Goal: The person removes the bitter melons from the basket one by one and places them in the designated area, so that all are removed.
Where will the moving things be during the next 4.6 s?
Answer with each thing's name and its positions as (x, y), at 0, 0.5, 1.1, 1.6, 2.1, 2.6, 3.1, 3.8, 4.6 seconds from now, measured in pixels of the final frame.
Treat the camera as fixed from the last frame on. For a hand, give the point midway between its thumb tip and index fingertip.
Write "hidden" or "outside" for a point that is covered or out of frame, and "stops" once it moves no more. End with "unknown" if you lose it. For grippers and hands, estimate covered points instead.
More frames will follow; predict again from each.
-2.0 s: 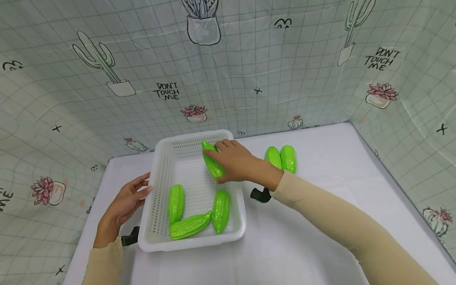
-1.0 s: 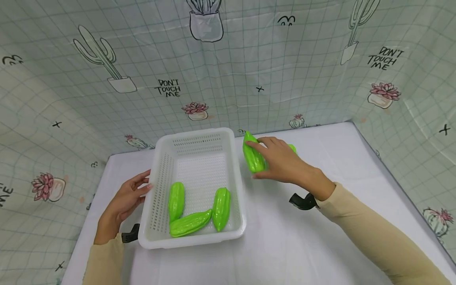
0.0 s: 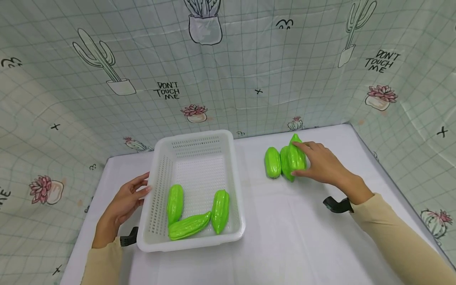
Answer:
green bitter melon: (297, 156) (305, 157) (306, 161) stops
right hand: (293, 159) (302, 160) (303, 163) (302, 164) (302, 164) (300, 161) (288, 163) (265, 173) (245, 185)

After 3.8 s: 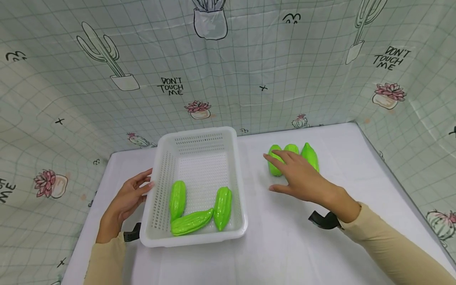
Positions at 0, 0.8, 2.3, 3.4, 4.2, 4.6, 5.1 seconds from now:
right hand: (269, 171) (248, 182) (227, 196) (218, 203) (225, 209) stops

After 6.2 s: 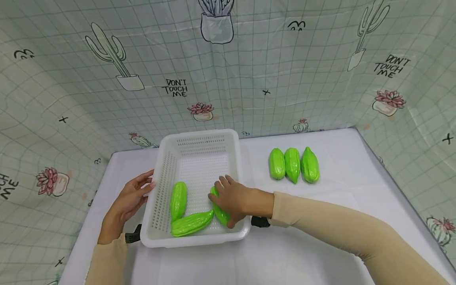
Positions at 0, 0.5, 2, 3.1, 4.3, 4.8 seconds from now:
green bitter melon: (219, 207) (219, 196) (279, 198) (284, 202) (287, 201) (288, 198)
right hand: (221, 210) (220, 200) (277, 200) (283, 205) stops

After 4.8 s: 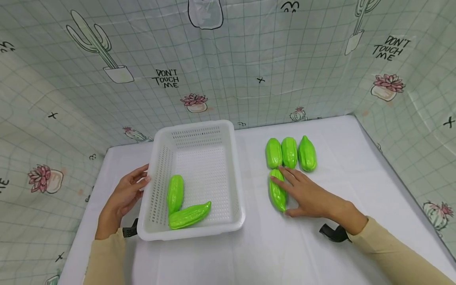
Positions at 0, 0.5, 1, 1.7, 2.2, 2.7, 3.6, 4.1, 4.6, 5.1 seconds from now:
green bitter melon: (277, 190) (270, 179) stops
right hand: (280, 194) (277, 195) (259, 188) (226, 187) (207, 192) (198, 202) (192, 217) (191, 223) (195, 221) (199, 220)

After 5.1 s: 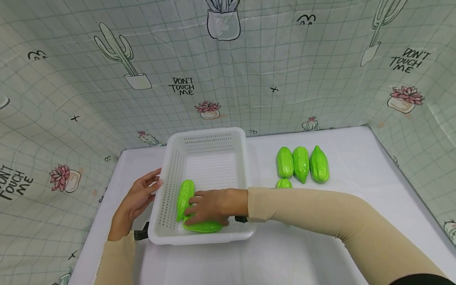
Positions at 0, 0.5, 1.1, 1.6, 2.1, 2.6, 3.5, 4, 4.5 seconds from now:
green bitter melon: (203, 226) (204, 225) (205, 226) (205, 225) (206, 225) (208, 219) (233, 190) (253, 186) (274, 185)
right hand: (208, 226) (210, 225) (210, 227) (209, 226) (210, 227) (209, 221) (235, 197) (254, 192) (274, 191)

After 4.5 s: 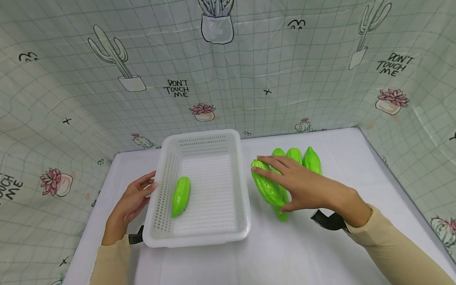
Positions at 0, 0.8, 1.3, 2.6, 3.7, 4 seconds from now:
green bitter melon: (268, 184) (292, 188) (302, 194) (303, 201) (297, 200) (297, 200)
right hand: (268, 191) (291, 193) (300, 197) (300, 205) (298, 201) (293, 195)

